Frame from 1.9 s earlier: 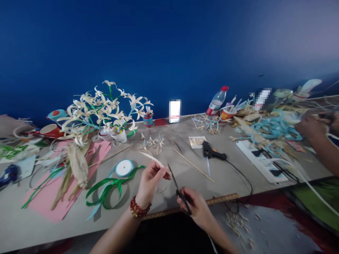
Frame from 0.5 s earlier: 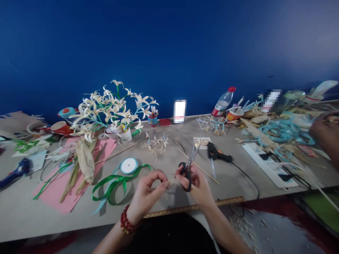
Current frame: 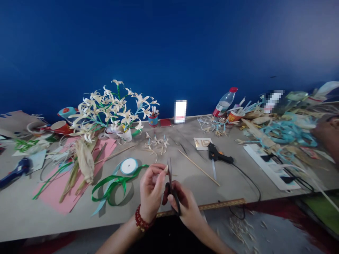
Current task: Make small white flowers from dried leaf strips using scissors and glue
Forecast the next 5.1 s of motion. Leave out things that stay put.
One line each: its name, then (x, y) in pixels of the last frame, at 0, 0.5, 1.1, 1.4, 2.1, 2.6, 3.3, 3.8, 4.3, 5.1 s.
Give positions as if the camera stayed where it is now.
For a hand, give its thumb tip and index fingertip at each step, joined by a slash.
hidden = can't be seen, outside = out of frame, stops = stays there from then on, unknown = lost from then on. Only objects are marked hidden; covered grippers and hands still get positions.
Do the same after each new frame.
black-handled scissors: (171, 187) (170, 187) (170, 187) (172, 188) (191, 179) (201, 187) (178, 196) (178, 194) (177, 194) (180, 194)
pale dried leaf strip: (166, 169) (167, 169) (166, 170) (167, 170) (177, 185) (170, 174) (169, 169) (170, 167) (169, 167) (171, 175)
left hand: (163, 171)/(165, 176) (163, 171)/(165, 176) (163, 171)/(165, 176) (164, 171)/(165, 177) (178, 186)/(178, 190) (171, 185)/(173, 187) (169, 178)/(171, 184) (170, 180)/(170, 185) stops
right hand: (166, 196)/(168, 196) (165, 195)/(168, 196) (165, 195)/(169, 198) (167, 198)/(172, 200) (177, 192)/(181, 184) (179, 189)/(184, 184) (175, 208)/(179, 208) (173, 206)/(179, 204) (171, 207)/(180, 206) (177, 203)/(183, 208)

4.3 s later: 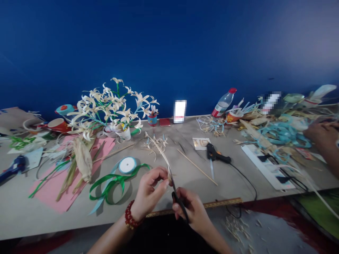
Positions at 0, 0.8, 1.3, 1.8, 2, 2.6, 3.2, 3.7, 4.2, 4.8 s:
black-handled scissors: (175, 193) (178, 193) (185, 180) (189, 171) (195, 171) (178, 180) (174, 191) (178, 183) (183, 176) (181, 177)
pale dried leaf strip: (167, 166) (170, 174) (170, 175) (171, 179) (172, 176) (166, 180) (166, 181) (166, 180) (167, 186) (166, 182)
left hand: (169, 180)/(168, 184) (170, 179)/(168, 184) (171, 178)/(168, 182) (168, 179)/(166, 182) (164, 175)/(165, 179) (164, 175)/(164, 177) (165, 178)/(164, 182) (164, 175)/(163, 179) (165, 179)/(162, 179) (163, 176)/(161, 174)
right hand: (169, 206)/(178, 205) (175, 202)/(181, 207) (178, 184)/(180, 187) (174, 181)/(178, 174) (176, 178)/(180, 172) (169, 189)/(174, 185) (168, 206)/(180, 199) (173, 191)/(183, 193) (189, 182)/(190, 175) (182, 183)/(174, 176)

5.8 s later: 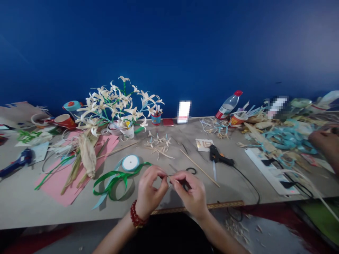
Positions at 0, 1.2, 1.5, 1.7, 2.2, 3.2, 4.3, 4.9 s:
left hand: (163, 175)/(164, 178) (167, 176)/(169, 183) (170, 181)/(173, 182) (164, 176)/(166, 181) (168, 180)/(172, 183) (163, 182)/(167, 188) (167, 183)/(169, 190) (167, 182)/(169, 189)
right hand: (176, 180)/(174, 183) (181, 181)/(181, 183) (178, 180)/(177, 183) (182, 178)/(181, 181) (175, 180)/(175, 179) (186, 177)/(183, 180) (176, 181)/(174, 185) (176, 181)/(174, 184)

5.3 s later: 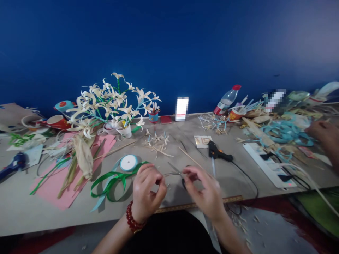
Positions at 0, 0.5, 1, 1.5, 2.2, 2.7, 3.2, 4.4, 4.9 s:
pale dried leaf strip: (167, 183) (168, 185) (169, 184) (172, 187) (173, 181) (170, 182) (170, 180) (164, 181) (160, 180)
left hand: (161, 179)/(164, 184) (166, 182)/(162, 190) (167, 183)/(167, 184) (163, 183)/(161, 186) (159, 180)/(162, 183) (166, 179)/(164, 182) (164, 184)/(170, 184) (160, 182)/(164, 186) (156, 181)/(161, 183)
right hand: (189, 176)/(184, 169) (174, 186)/(169, 187) (173, 177)/(171, 182) (177, 181)/(180, 185) (180, 177)/(182, 183) (177, 186)/(174, 173) (175, 184)/(171, 184) (187, 182)/(184, 179) (183, 180)/(179, 181)

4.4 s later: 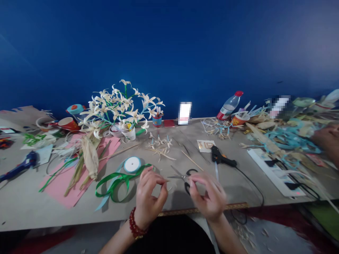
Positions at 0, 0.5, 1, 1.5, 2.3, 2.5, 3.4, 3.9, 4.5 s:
pale dried leaf strip: (167, 182) (163, 181) (168, 184) (163, 183) (142, 168) (153, 172) (178, 167) (179, 168) (190, 171)
left hand: (163, 183)/(167, 187) (159, 182)/(164, 184) (164, 177)/(165, 185) (161, 181)/(161, 184) (136, 170)/(136, 174) (142, 175)/(143, 179) (144, 169)/(142, 158) (136, 158)/(139, 152) (144, 140)/(146, 141)
right hand: (190, 184)/(186, 180) (186, 182)/(181, 182) (178, 185)/(169, 182) (165, 179)/(166, 176) (145, 163)/(145, 162) (156, 165)/(158, 166) (181, 168)/(178, 167) (179, 169)/(176, 167) (190, 172)/(187, 172)

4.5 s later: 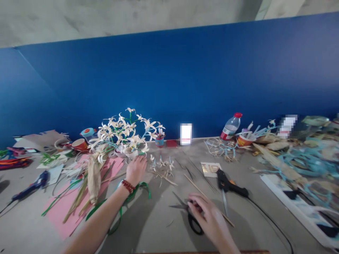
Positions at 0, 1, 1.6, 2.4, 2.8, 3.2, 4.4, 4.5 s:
black hot glue gun: (229, 185) (229, 185) (225, 182) (225, 181) (248, 175) (248, 193) (193, 210) (193, 210)
small white flower on a stem: hidden (167, 190) (170, 193) (193, 170) (206, 166) (199, 163) (169, 183) (169, 183)
left hand: (145, 162)/(146, 164) (168, 200)/(166, 201) (169, 206)/(167, 206) (196, 173)/(197, 173) (211, 171)/(209, 166) (198, 172)/(197, 174) (168, 197)/(166, 202) (168, 198)/(166, 203)
right hand: (191, 203)/(187, 202) (201, 197)/(198, 193) (236, 191)/(228, 181) (232, 189)/(226, 181) (247, 182)/(242, 178) (239, 198)/(235, 195) (182, 212)/(186, 217) (182, 211)/(187, 217)

